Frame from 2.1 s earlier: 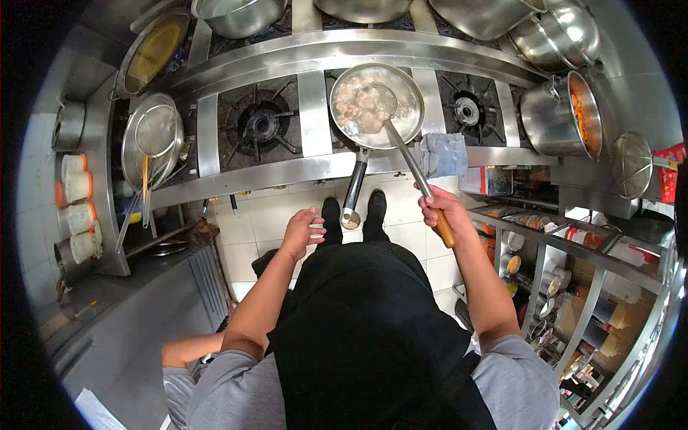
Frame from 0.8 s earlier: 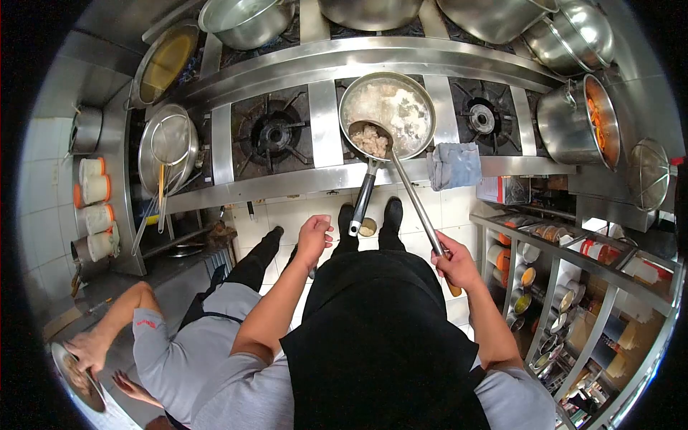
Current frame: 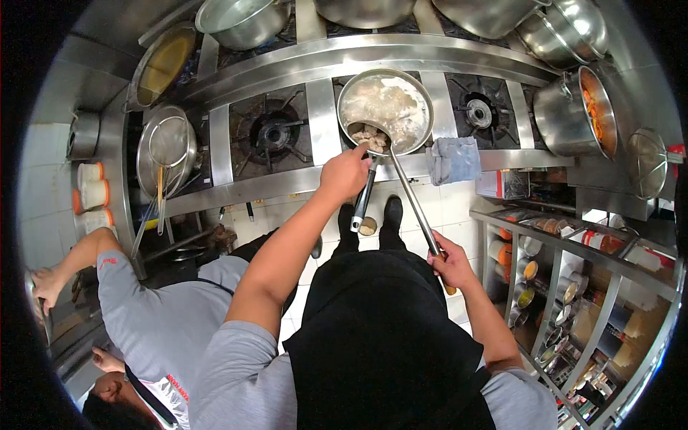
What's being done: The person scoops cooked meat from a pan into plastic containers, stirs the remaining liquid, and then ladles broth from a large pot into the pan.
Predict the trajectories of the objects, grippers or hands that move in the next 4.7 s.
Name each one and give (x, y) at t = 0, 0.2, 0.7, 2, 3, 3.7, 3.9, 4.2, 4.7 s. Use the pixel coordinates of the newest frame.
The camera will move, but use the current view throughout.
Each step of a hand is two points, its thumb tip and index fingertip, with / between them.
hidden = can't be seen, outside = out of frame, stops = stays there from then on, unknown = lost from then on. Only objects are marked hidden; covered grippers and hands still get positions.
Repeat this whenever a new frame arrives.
long steel ladle with wooden handle: (405, 183) (405, 183) (407, 180) (459, 123) (439, 130) (437, 147) (429, 163) (415, 179) (408, 179)
left hand: (368, 161)/(365, 147) (381, 159)/(381, 143) (383, 158)/(377, 143) (440, 188)/(445, 172) (333, 273)/(327, 275) (287, 259)/(286, 263) (286, 233)/(282, 237) (313, 207)/(307, 200) (349, 183)/(349, 166)
right hand: (430, 261)/(430, 229) (434, 262)/(431, 229) (438, 260)/(433, 226) (469, 221)/(478, 188) (462, 182)/(462, 155) (463, 198)/(453, 177) (458, 223)/(450, 199) (444, 249)/(439, 219) (439, 259)/(436, 222)

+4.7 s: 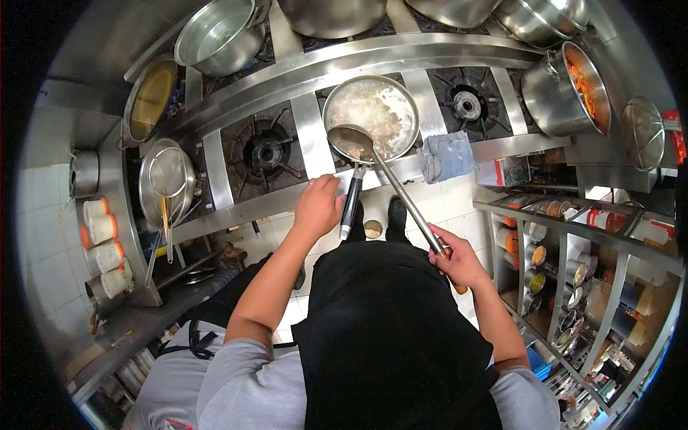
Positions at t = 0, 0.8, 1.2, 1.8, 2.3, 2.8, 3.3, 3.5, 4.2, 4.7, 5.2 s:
long steel ladle with wooden handle: (397, 186) (399, 184) (432, 142) (466, 141) (438, 137) (419, 143) (399, 168) (400, 177) (400, 186) (405, 179) (409, 146)
left hand: (340, 196)/(338, 180) (374, 197)/(367, 172) outside (441, 187)/(445, 164) (412, 191)/(409, 171) (350, 194)/(359, 200) stops
right hand: (436, 260)/(429, 224) (433, 257)/(429, 222) (447, 224)/(452, 191) (480, 228)/(488, 197) (469, 205)/(470, 174) (439, 193)/(440, 165) (421, 216)/(417, 196) (420, 219)/(415, 201) (428, 255)/(428, 220) (427, 251)/(429, 221) (425, 197)/(427, 169)

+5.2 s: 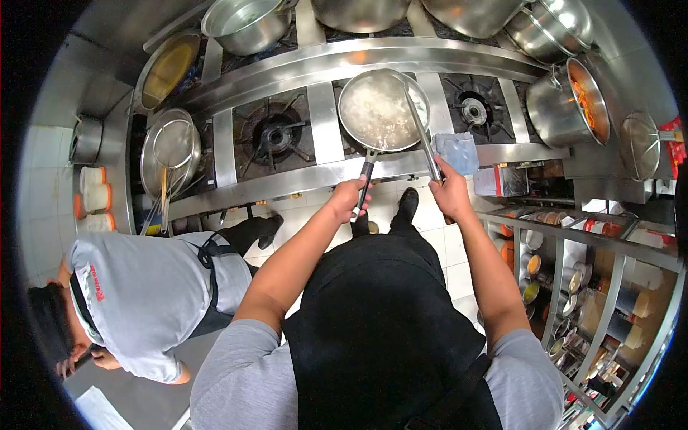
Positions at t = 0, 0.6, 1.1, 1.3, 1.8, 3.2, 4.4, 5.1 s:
long steel ladle with wooden handle: (421, 133) (399, 153) (405, 171) (408, 176) (413, 182) (411, 182) (424, 172) (538, 333)
left hand: (363, 177)/(371, 188) (362, 177)/(371, 188) (362, 177)/(371, 188) (362, 176)/(371, 187) (362, 176)/(371, 188) (360, 176)/(368, 188) (334, 175)/(331, 175) (510, 283)/(511, 279)
right hand: (434, 183)/(437, 157) (421, 196)/(418, 176) (429, 228)/(425, 202) (429, 239)/(428, 210) (434, 251)/(434, 219) (432, 256)/(434, 225) (447, 238)/(437, 213) (498, 378)/(510, 356)

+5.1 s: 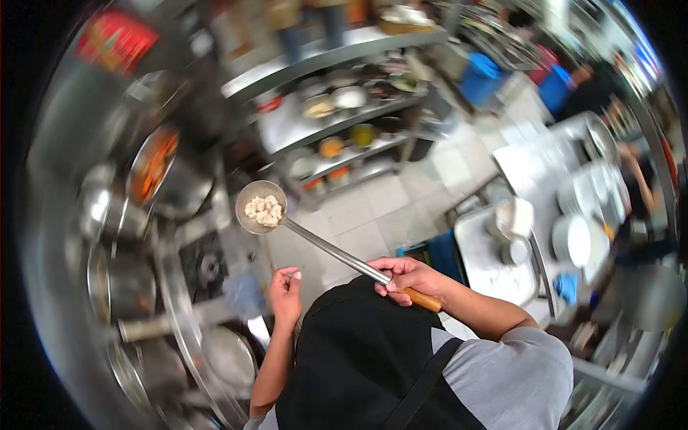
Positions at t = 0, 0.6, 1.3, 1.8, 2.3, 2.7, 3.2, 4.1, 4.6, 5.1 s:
long steel ladle with wooden handle: (325, 246) (527, 212) (535, 176) (530, 176) (533, 175) (530, 177) (522, 179) (534, 184) stops
left hand: (299, 274)/(296, 271) (479, 194)/(479, 183) (513, 159)/(515, 158) (510, 157)/(513, 155) (507, 158)/(510, 154) (505, 157)/(510, 150) (505, 161)/(508, 155) (502, 162)/(509, 158) (505, 162)/(516, 158) (505, 162)/(515, 157)
right hand: (391, 285)/(367, 265) (513, 271)/(517, 251) (511, 188)/(520, 194) (499, 186)/(512, 193) (504, 187)/(514, 193) (499, 186)/(511, 194) (492, 187)/(505, 194) (502, 186)/(513, 197) (501, 188)/(514, 200) (496, 190)/(510, 202)

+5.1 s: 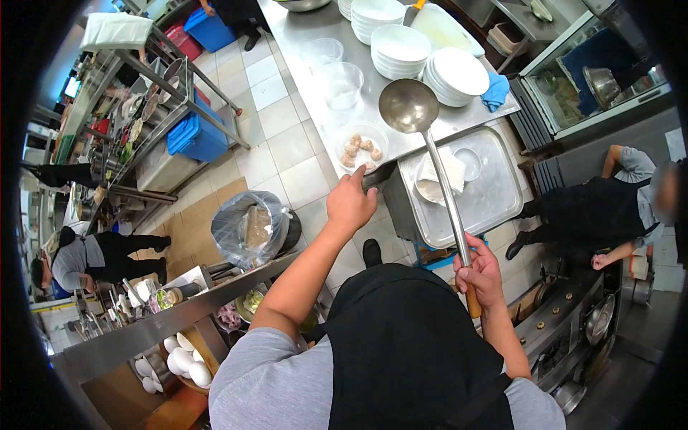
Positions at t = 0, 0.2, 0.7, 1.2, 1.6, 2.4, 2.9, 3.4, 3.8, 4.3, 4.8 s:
long steel ladle with wooden handle: (443, 178) (441, 179) (510, 233) (532, 397) (503, 423) (503, 412) (504, 412) (501, 411) (502, 410) (501, 410) (529, 407)
left hand: (374, 191)/(362, 168) (374, 190)/(363, 165) (441, 278)/(440, 263) (501, 337)/(506, 329) (528, 383)/(534, 379) (532, 370)/(532, 366) (533, 371)/(536, 368) (536, 372)/(539, 370) (537, 376)/(540, 375) (531, 383)/(534, 382) (538, 360)/(537, 357)
right hand: (461, 273)/(463, 233) (462, 272)/(462, 233) (507, 316)/(507, 285) (506, 409)/(515, 404) (482, 426)/(489, 428) (490, 415)/(490, 414) (489, 416)/(490, 417) (483, 417)/(487, 417) (479, 416)/(487, 418) (478, 417)/(484, 416) (502, 428)/(509, 420)

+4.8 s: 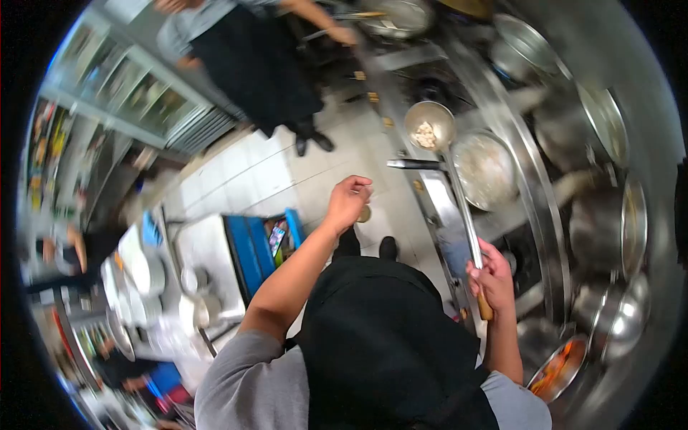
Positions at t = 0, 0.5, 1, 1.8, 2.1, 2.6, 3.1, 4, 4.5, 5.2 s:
long steel ladle with wooden handle: (460, 198) (227, 272) (174, 355) (176, 353) (159, 312) (475, 225) (507, 214) (471, 194) (457, 203) (448, 209)
left hand: (370, 188)/(370, 185) (211, 285)/(213, 280) (200, 361)/(205, 357) (199, 359)/(202, 359) (200, 323)/(203, 319) (389, 233)/(391, 227) (458, 182)/(455, 177) (426, 159)/(425, 153) (422, 168)/(421, 160) (418, 166)/(417, 161)
right hand: (472, 272)/(475, 239) (291, 302)/(270, 274) (199, 359)/(189, 346) (200, 359)/(187, 346) (195, 341)/(188, 324) (447, 280)/(470, 255) (485, 258)/(504, 239) (455, 231)/(460, 216) (424, 245)/(446, 228) (402, 254)/(431, 238)

